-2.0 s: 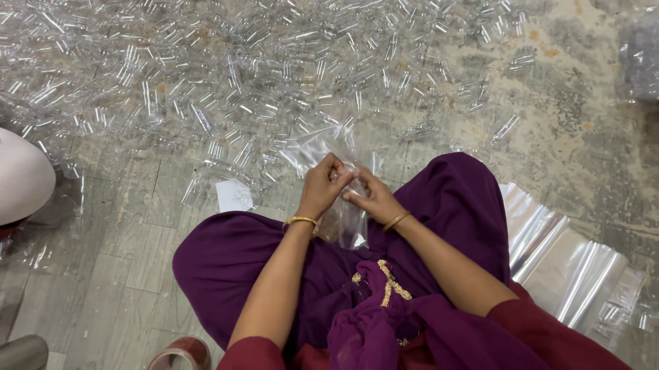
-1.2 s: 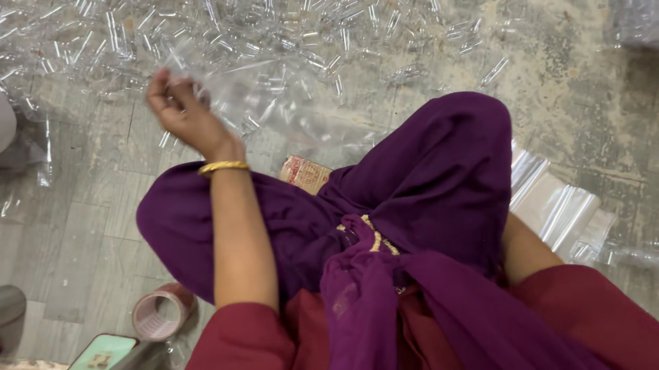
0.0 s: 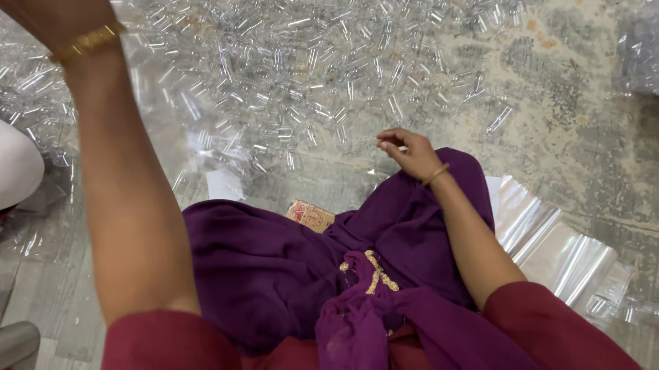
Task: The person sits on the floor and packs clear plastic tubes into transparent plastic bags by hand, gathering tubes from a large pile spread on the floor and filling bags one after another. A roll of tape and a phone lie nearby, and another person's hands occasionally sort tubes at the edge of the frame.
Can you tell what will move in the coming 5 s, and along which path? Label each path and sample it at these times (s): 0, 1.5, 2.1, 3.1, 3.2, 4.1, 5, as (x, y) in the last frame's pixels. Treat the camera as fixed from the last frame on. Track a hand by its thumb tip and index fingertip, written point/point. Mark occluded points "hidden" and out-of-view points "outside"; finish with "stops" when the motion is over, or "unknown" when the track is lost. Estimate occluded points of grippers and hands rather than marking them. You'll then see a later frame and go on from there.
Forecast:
clear plastic bag: (185, 118) (283, 165) (283, 163) (278, 154) (273, 151) (318, 157) (351, 135)
left hand: outside (329, 156)/(318, 129) (320, 144)/(317, 138) (315, 152)/(313, 143) (313, 160)/(319, 151) (296, 159)/(304, 119) (376, 157)/(377, 121)
right hand: (383, 148)/(378, 139) (363, 157)/(357, 158) (353, 158)/(352, 163) (359, 150)/(360, 165) (355, 154)/(357, 168) (386, 156)/(401, 128) (371, 137)/(363, 104)

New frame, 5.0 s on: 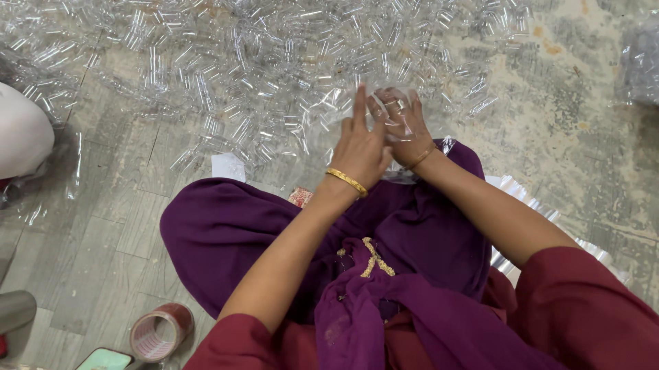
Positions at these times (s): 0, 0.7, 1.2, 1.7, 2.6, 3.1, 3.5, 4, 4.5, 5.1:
clear plastic bag: (355, 128) (383, 126) (460, 180) (425, 254) (357, 253) (343, 270) stops
stack of clear plastic tubes: hidden hidden hidden hidden hidden (316, 141) (310, 144) (288, 143) (314, 158) (216, 126)
small white paper card: (228, 168) (228, 168) (228, 168) (228, 168) (229, 161) (237, 159) (237, 159) (237, 159) (237, 159) (244, 158)
left hand: (379, 147)/(381, 111) (429, 183)/(453, 149) (503, 247)/(553, 205) (360, 100)/(352, 97) (249, 155)/(221, 163) (309, 146)/(321, 127) (309, 142)/(313, 130) (293, 141)/(271, 122) (323, 160)/(305, 150) (227, 118)/(210, 130)
right hand: (375, 129)/(369, 96) (379, 122)/(365, 89) (370, 111)/(379, 90) (293, 260)/(281, 253) (421, 263)/(393, 251) (385, 149)/(390, 128) (355, 150)/(351, 146) (328, 226)/(318, 220) (351, 176)/(356, 157) (340, 173)/(332, 161)

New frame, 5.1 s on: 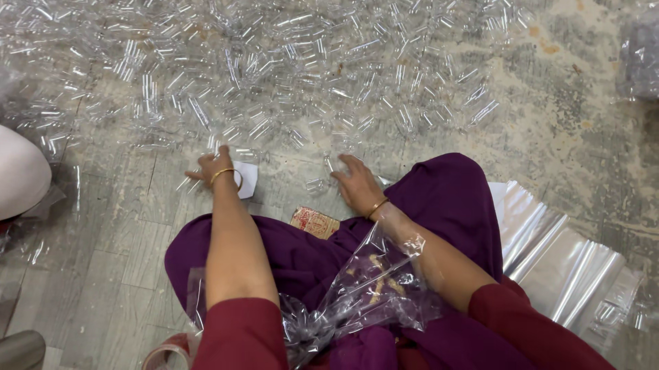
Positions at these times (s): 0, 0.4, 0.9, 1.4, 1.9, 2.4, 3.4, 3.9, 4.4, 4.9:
stack of clear plastic tubes: (214, 147) (295, 145) (346, 183) (349, 180) (344, 173) (345, 175) (270, 148) (286, 148) (291, 147) (335, 195)
left hand: (225, 139)/(208, 151) (311, 143)/(294, 131) (354, 200)/(337, 166) (353, 196)/(345, 161) (347, 193)/(336, 156) (350, 193)/(344, 163) (285, 153)/(259, 130) (295, 159)/(273, 127) (300, 158)/(277, 129) (330, 212)/(325, 176)
right hand: (342, 186)/(333, 175) (365, 151)/(361, 145) (365, 152)/(362, 148) (353, 166)/(349, 165) (358, 164)/(352, 158) (355, 172)/(352, 164) (362, 153)/(359, 142) (356, 168)/(353, 138) (357, 169)/(347, 143) (353, 187)/(343, 174)

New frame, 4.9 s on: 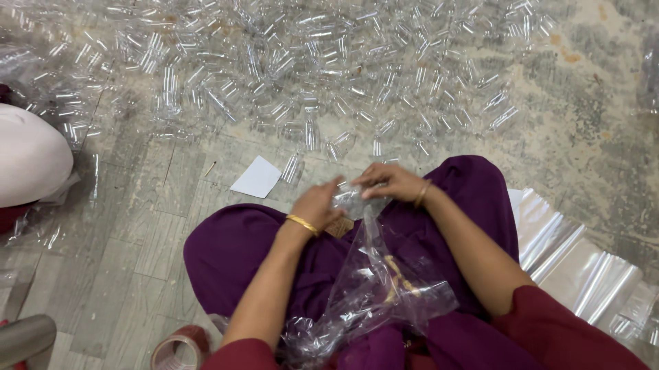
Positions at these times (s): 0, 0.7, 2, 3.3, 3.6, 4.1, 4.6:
stack of clear plastic tubes: (348, 195) (326, 159) (351, 165) (283, 120) (293, 121) (326, 141) (323, 143)
left hand: (342, 212)/(339, 176) (335, 170)/(320, 146) (341, 184)/(335, 161) (297, 145)/(273, 129) (302, 147)/(279, 130) (314, 164)/(302, 140) (313, 169)/(300, 145)
right hand: (366, 188)/(357, 174) (372, 162)/(383, 134) (373, 135)/(367, 129) (317, 198)/(302, 177) (323, 182)/(312, 176) (398, 141)/(397, 137) (380, 157)/(385, 137)

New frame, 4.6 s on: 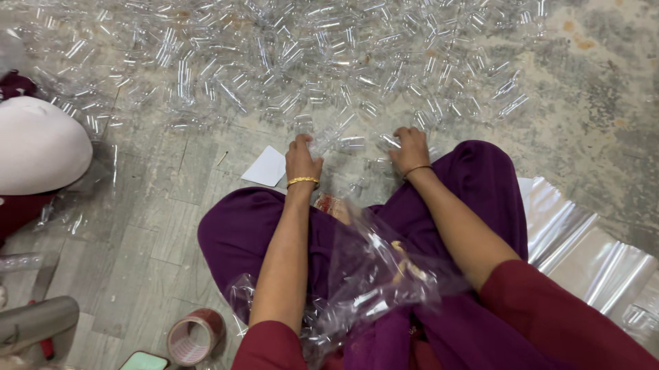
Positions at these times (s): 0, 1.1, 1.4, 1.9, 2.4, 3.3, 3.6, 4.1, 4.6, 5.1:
clear plastic bag: (371, 277) (371, 277) (371, 277) (371, 277) (371, 277) (371, 277) (371, 277) (371, 277) (371, 277) (356, 310)
stack of clear plastic tubes: (332, 134) (346, 138) (365, 145) (366, 139) (360, 131) (363, 114) (369, 105) (376, 117) (371, 98) (410, 93)
left hand: (322, 159)/(308, 136) (320, 162)/(318, 142) (328, 166)/(330, 147) (323, 165)/(325, 145) (321, 162)/(321, 142) (356, 160)/(340, 139) (358, 163)/(343, 142) (357, 169)/(345, 145) (363, 161)/(357, 139) (399, 229)/(397, 220)
right hand: (388, 147)/(392, 127) (400, 153)/(406, 131) (409, 142)/(405, 114) (413, 131)/(406, 105) (426, 106)/(425, 100) (357, 175)/(354, 146) (361, 170)/(357, 149) (375, 146)/(389, 111) (364, 168)/(371, 133) (417, 154)/(431, 121)

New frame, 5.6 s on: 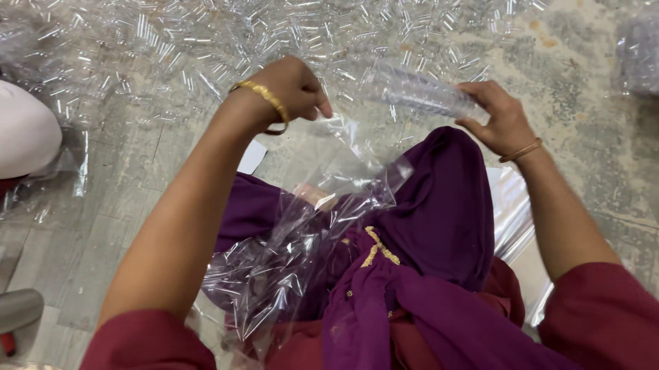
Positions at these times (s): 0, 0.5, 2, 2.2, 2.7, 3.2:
clear plastic bag: (304, 221) (336, 185) (411, 244) (400, 239) (412, 214) (412, 214)
stack of clear plastic tubes: (424, 92) (341, 235) (371, 240) (361, 234) (357, 222) (357, 222)
left hand: (320, 104)/(324, 109) (442, 60)/(434, 48) (382, 205)/(394, 197) (310, 129)/(314, 107) (304, 95)/(307, 69) (299, 85)/(286, 51)
right hand: (457, 122)/(460, 89) (425, 168)/(377, 171) (348, 179)/(347, 178) (341, 187)/(339, 182) (390, 58)/(385, 45) (369, 70)/(367, 46)

